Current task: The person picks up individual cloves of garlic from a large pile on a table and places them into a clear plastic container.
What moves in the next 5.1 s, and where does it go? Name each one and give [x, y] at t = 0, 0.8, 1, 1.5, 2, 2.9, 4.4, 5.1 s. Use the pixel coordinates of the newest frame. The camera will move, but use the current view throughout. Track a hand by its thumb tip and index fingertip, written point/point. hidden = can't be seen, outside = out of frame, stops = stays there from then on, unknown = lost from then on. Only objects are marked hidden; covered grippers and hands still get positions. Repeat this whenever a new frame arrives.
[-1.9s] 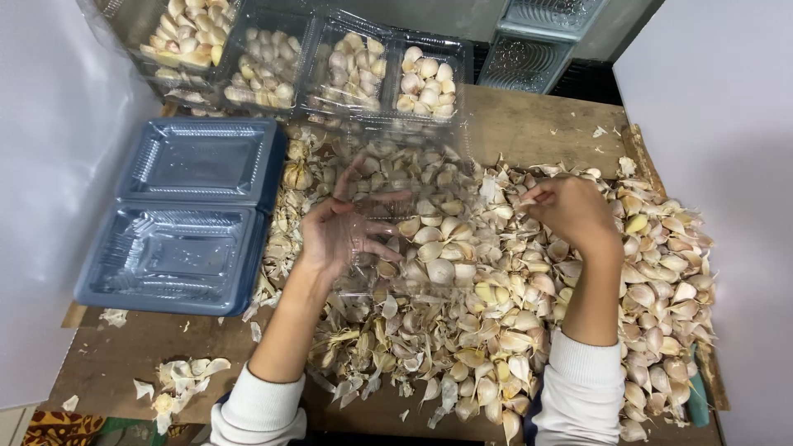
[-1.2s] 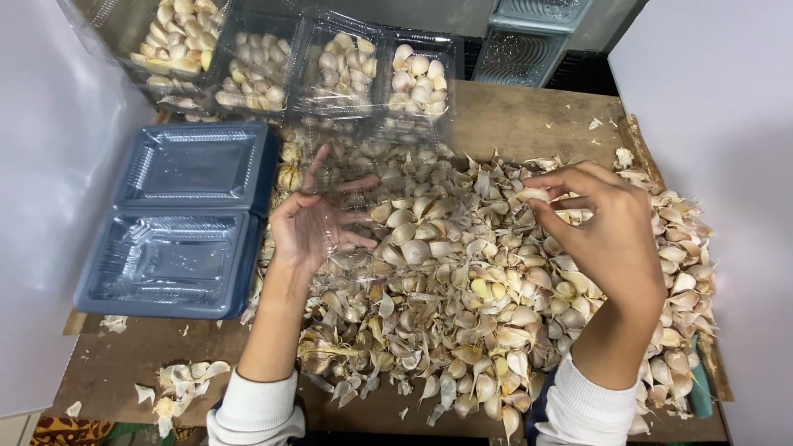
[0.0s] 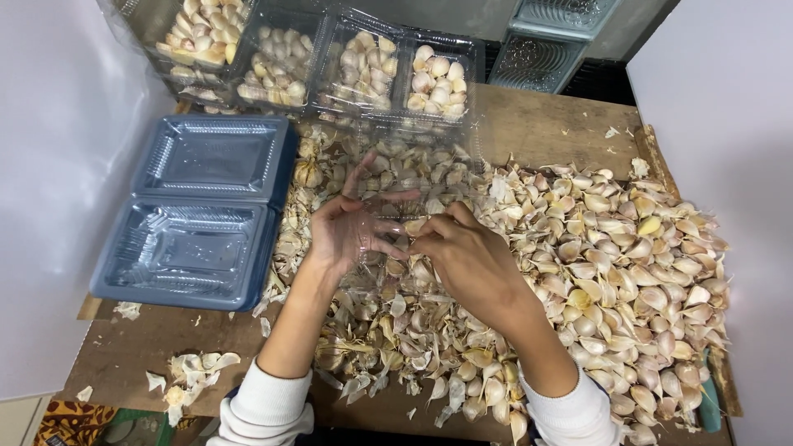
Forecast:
pale garlic clove: hidden hidden hidden [595, 237] [420, 224] hidden hidden hidden
white garlic clove: hidden hidden hidden hidden hidden hidden [412, 266] [396, 276]
right hand: [433, 251]/[414, 257] [619, 254]/[613, 241] [607, 254]/[607, 244] [597, 241]/[600, 235] [422, 234]/[420, 219] [485, 213]/[482, 206] [409, 273]/[403, 260] [427, 276]/[391, 279]

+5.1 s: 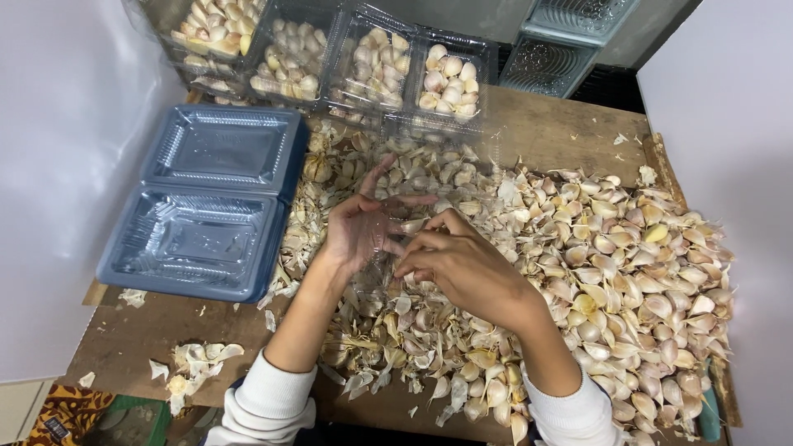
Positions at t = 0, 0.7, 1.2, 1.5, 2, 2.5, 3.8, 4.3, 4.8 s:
cream garlic clove: hidden hidden hidden hidden hidden [532, 199] [402, 265] stops
right hand: [437, 275]/[401, 276] [449, 272]/[414, 278] [584, 221]/[573, 208] [569, 230]/[566, 224] [554, 231]/[564, 222] [535, 208]/[530, 190] [435, 264]/[414, 267] [478, 236]/[457, 227] [556, 226]/[544, 217]

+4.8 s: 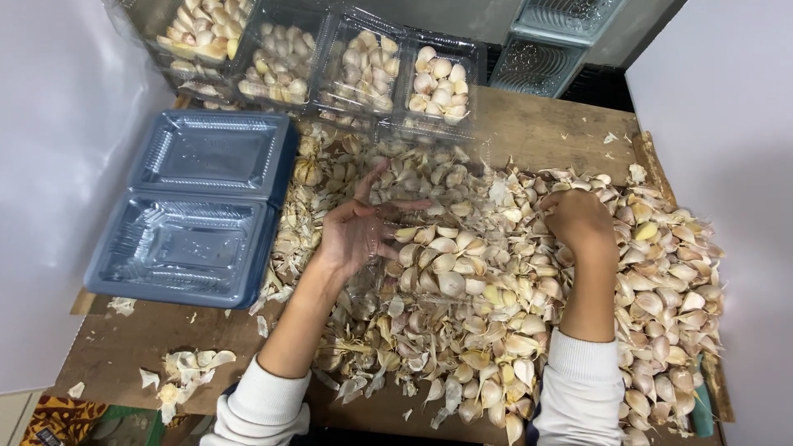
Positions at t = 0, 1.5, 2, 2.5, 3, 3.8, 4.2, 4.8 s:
right hand: [549, 225]/[536, 216] [415, 246]/[401, 237] [437, 241]/[406, 235] [446, 248]/[399, 241] [515, 200]/[495, 193] [561, 224]/[560, 218] [551, 234]/[553, 227] [560, 208]/[554, 203]

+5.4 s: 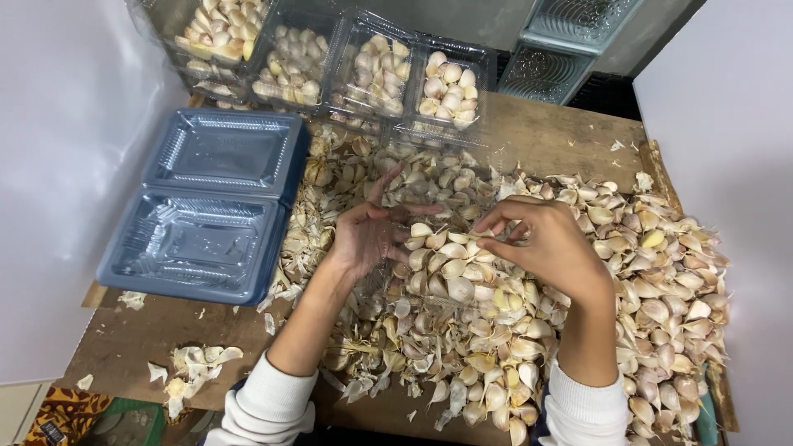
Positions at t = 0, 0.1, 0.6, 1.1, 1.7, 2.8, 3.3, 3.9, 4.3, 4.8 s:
plump white garlic clove: hidden hidden hidden hidden hidden hidden [574, 211] [446, 227] [434, 229] [419, 231]
right hand: [482, 247]/[479, 232] [482, 248]/[479, 235] [493, 249]/[489, 238] [499, 258]/[495, 248] [586, 219]/[564, 216] [567, 227]/[569, 217] [568, 223]/[572, 211] [454, 240]/[444, 218] [413, 251]/[399, 239] [421, 251]/[397, 234]

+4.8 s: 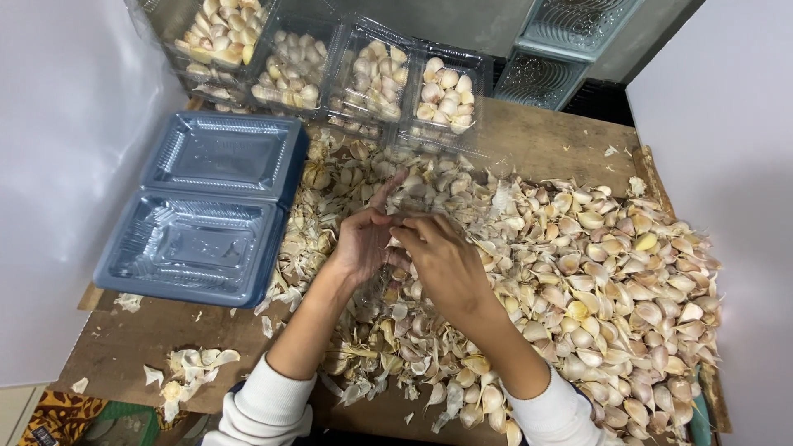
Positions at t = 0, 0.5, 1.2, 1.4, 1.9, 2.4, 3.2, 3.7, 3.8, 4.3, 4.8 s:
plump white garlic clove: [417, 234] [403, 236] stops
pale garlic clove: hidden hidden hidden hidden [556, 210] [454, 237] [399, 288] stops
right hand: [419, 254]/[395, 237] [407, 255]/[397, 251] [560, 235]/[551, 222] [549, 237]/[553, 227] [553, 225]/[552, 214] [460, 250]/[453, 232] [409, 289]/[406, 285] [473, 235]/[461, 227] [515, 220]/[504, 212] [561, 224]/[551, 211] [569, 216]/[558, 214]

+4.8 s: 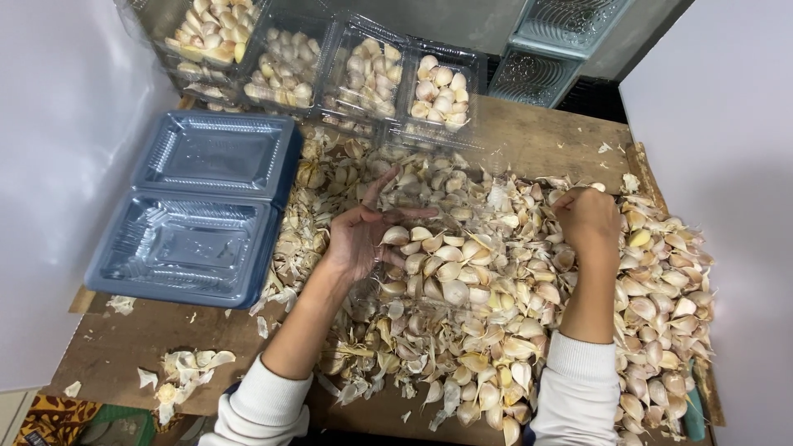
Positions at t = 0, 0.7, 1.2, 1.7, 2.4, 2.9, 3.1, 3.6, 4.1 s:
tan garlic clove: hidden [453, 241] [383, 272] [391, 262] [385, 271] [388, 278] stops
right hand: [564, 214]/[552, 212] [470, 233]/[462, 231] [398, 291]/[393, 289] [398, 265]/[405, 265] [376, 282]/[386, 269] [378, 285]/[383, 267] [383, 281]/[386, 270] [481, 227]/[473, 221] [542, 231]/[536, 221]

